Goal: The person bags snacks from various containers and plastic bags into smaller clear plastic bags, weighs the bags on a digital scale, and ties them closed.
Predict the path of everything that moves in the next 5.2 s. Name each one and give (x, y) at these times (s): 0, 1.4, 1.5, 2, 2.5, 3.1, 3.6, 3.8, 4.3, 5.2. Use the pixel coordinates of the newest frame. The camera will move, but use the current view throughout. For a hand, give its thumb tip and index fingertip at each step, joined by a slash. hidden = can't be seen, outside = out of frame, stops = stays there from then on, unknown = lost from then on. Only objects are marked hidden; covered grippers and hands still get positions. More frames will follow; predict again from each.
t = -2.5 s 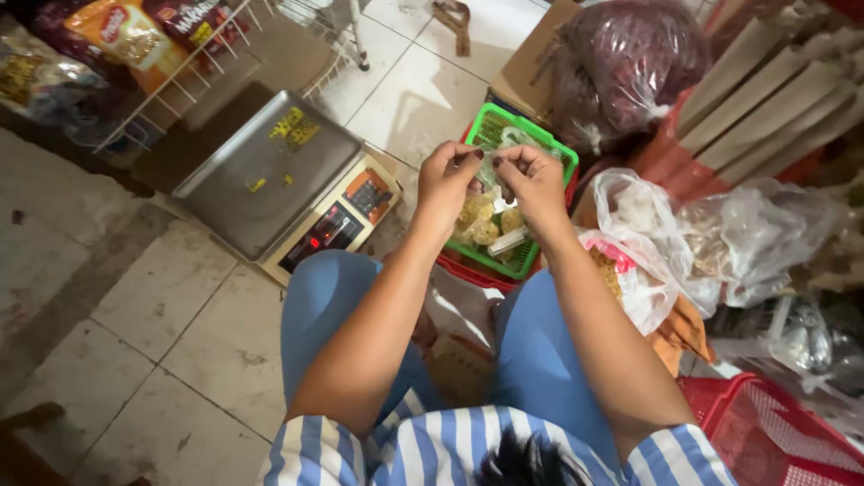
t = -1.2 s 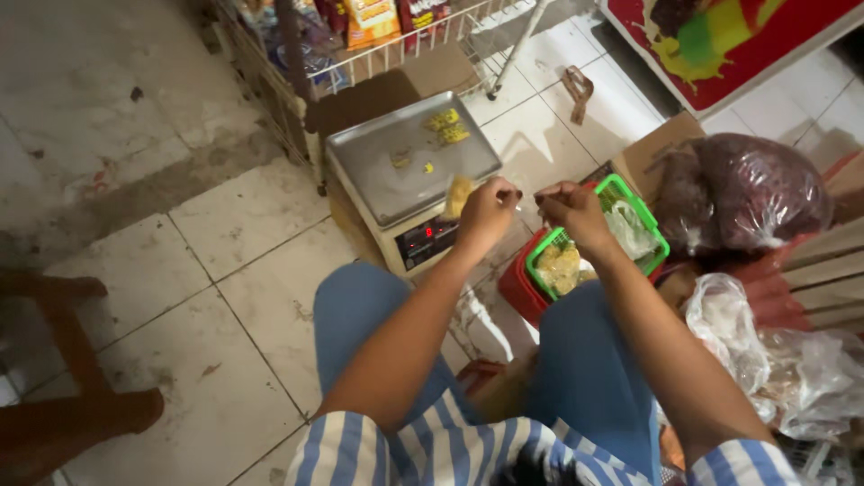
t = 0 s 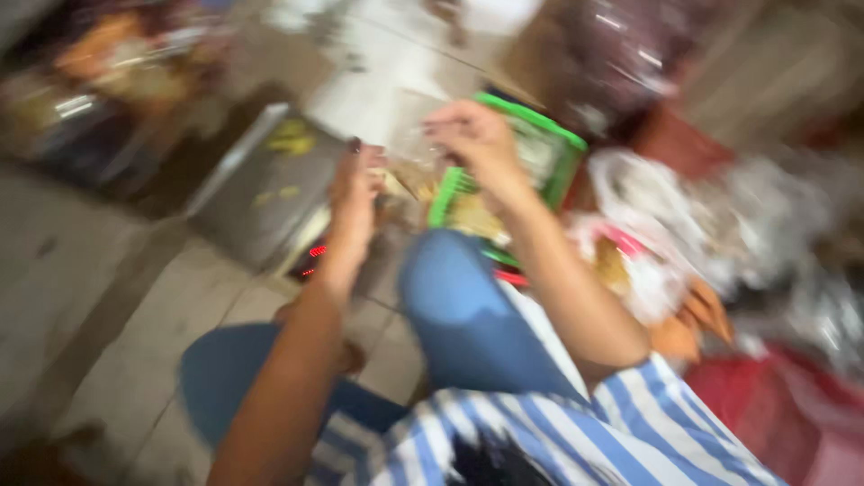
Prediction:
small clear bag of yellow snacks: (409, 178) (593, 229) (595, 233) (601, 229) (608, 247) (608, 258) (605, 258) (604, 255) (604, 243) (241, 219)
left hand: (366, 150)/(379, 152) (594, 209)/(593, 210) (597, 209)/(595, 209) (607, 208)/(600, 210) (615, 231)/(617, 231) (611, 250)/(609, 245) (606, 246)/(605, 244) (602, 242)/(603, 242) (606, 221)/(609, 226) (239, 222)/(232, 210)
right hand: (440, 137)/(436, 126) (570, 266)/(577, 249) (570, 272)/(576, 250) (605, 264)/(594, 248) (635, 250)/(628, 239) (623, 260)/(615, 260) (623, 253)/(607, 254) (634, 248)/(616, 249) (619, 244)/(620, 229) (257, 219)/(262, 215)

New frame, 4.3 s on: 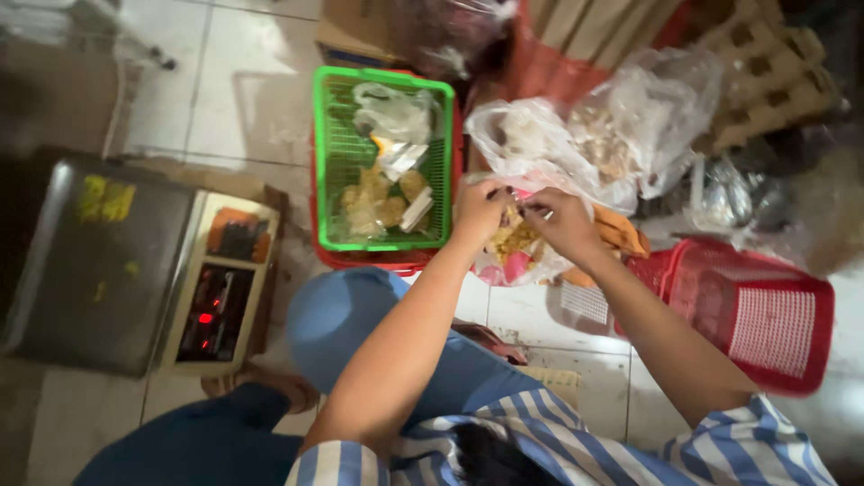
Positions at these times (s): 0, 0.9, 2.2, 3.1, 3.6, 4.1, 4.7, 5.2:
small clear bag of yellow snacks: (510, 216) (50, 327) (78, 330) (172, 374) (180, 381) (167, 337) (64, 268) (153, 334)
left hand: (508, 189)/(512, 192) (52, 329)/(34, 317) (113, 335)/(53, 315) (189, 338)/(194, 330) (202, 318)/(213, 317) (161, 319)/(154, 312) (78, 288)/(74, 279) (100, 324)/(95, 318)
right hand: (525, 216)/(523, 198) (70, 324)/(77, 315) (68, 323)/(72, 321) (208, 320)/(201, 319) (163, 336)/(95, 341) (171, 258)/(197, 275) (148, 283)/(141, 280) (165, 284)/(164, 281)

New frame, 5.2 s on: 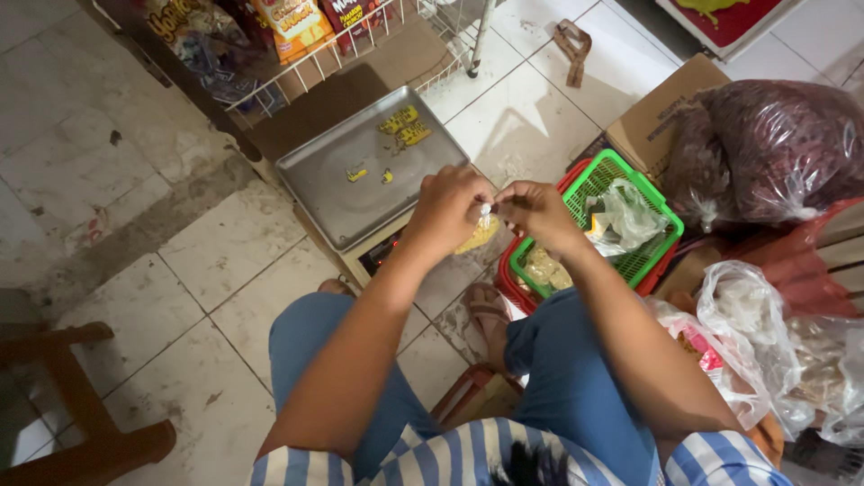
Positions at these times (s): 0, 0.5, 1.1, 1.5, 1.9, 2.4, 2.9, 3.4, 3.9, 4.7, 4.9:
small clear bag of yellow snacks: (478, 234) (480, 198) (489, 192) (482, 222) (487, 231) (483, 225) (491, 232) (501, 224) (494, 219) (496, 232) (492, 233)
left hand: (479, 205)/(487, 200) (479, 189)/(476, 183) (491, 194)/(480, 185) (487, 201)/(480, 190) (486, 191)/(484, 188) (484, 191)/(483, 188) (485, 200)/(486, 191) (497, 199)/(497, 189) (496, 192)/(495, 183) (488, 199)/(498, 192) (489, 197)/(492, 194)
right hand: (497, 211)/(496, 208) (488, 212)/(493, 196) (501, 196)/(501, 187) (495, 200)/(493, 198) (499, 198)/(501, 197) (499, 206)/(494, 198) (504, 210)/(499, 195) (511, 195)/(512, 190) (508, 193)/(508, 183) (508, 199)/(512, 195) (506, 203)/(507, 194)

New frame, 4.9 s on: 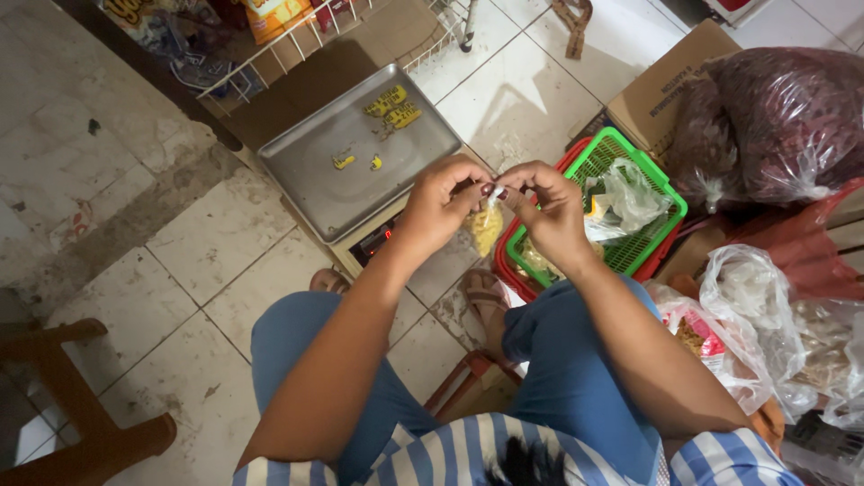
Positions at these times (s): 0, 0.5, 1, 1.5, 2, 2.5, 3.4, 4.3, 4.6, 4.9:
small clear bag of yellow snacks: (486, 227) (494, 225) (470, 236) (578, 246) (551, 249) (547, 215) stops
small clear bag of yellow snacks: hidden hidden hidden hidden (571, 255) (555, 251) (482, 220) (332, 173) stops
left hand: (483, 189)/(486, 186) (492, 186)/(492, 180) (507, 188)/(507, 166) (601, 223)/(598, 214) (556, 231)/(556, 211) (538, 236)/(536, 224) (495, 201)/(496, 195) (361, 225)/(322, 196) (368, 237)/(327, 204) (363, 222)/(337, 212)
right hand: (500, 195)/(501, 186) (499, 196)/(504, 187) (506, 200)/(511, 191) (620, 208)/(625, 213) (581, 220)/(581, 219) (565, 244)/(567, 244) (487, 172)/(480, 171) (386, 192)/(366, 180) (377, 217)/(349, 185) (372, 226)/(348, 181)

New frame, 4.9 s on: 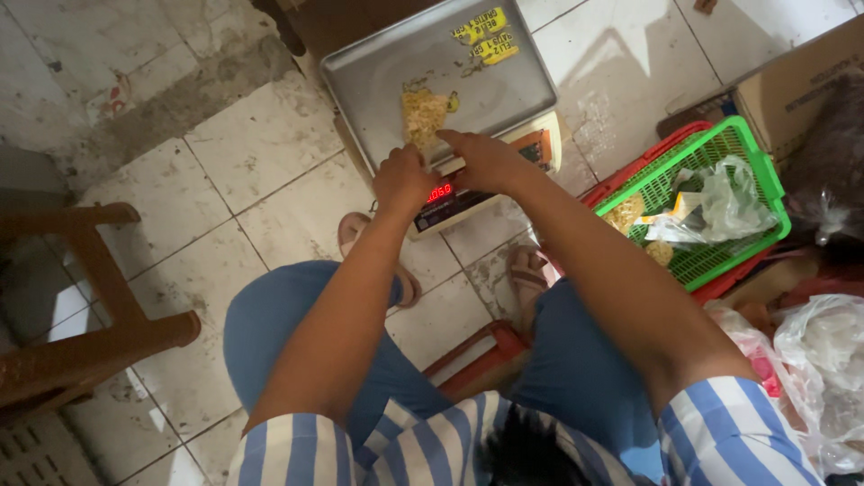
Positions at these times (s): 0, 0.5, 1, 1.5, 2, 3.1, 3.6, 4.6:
small clear bag of yellow snacks: (424, 116) (427, 117) (450, 141) (720, 219) (767, 439) (679, 409) (763, 402) (394, 66)
left hand: (441, 178)/(415, 159) (449, 190)/(404, 152) (452, 143)/(445, 138) (726, 239)/(741, 195) (793, 435)/(785, 430) (704, 410)/(689, 402) (778, 415)/(794, 401) (379, 147)/(353, 130)
right hand: (453, 188)/(439, 130) (451, 186)/(433, 137) (447, 155)/(443, 126) (757, 197)/(746, 191) (834, 432)/(825, 409) (724, 393)/(712, 376) (807, 410)/(811, 399) (451, 126)/(433, 123)

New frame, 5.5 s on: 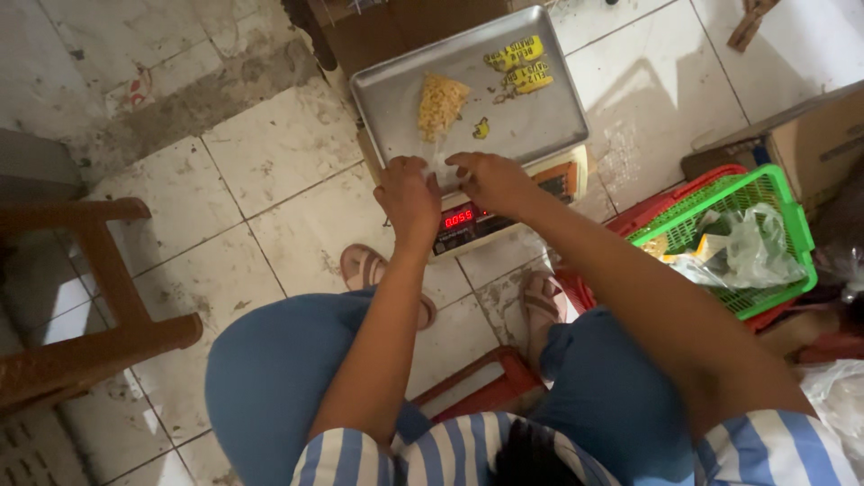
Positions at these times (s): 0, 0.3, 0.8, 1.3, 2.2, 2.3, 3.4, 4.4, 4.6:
small clear bag of yellow snacks: (440, 105) (436, 125) (597, 222) (762, 459) (700, 457) (701, 458) (801, 334) (477, 156) (477, 156)
left hand: (432, 179)/(423, 164) (446, 175)/(443, 173) (617, 258)/(615, 219) (791, 463)/(785, 464) (721, 462)/(710, 453) (721, 460)/(710, 453) (741, 318)/(761, 303) (481, 196)/(466, 176) (488, 196)/(476, 186)
right hand: (467, 185)/(450, 160) (453, 196)/(441, 157) (625, 234)/(615, 216) (862, 461)/(850, 446) (761, 459)/(754, 444) (759, 458)/(754, 442) outside (524, 213)/(532, 151) (518, 214)/(523, 158)

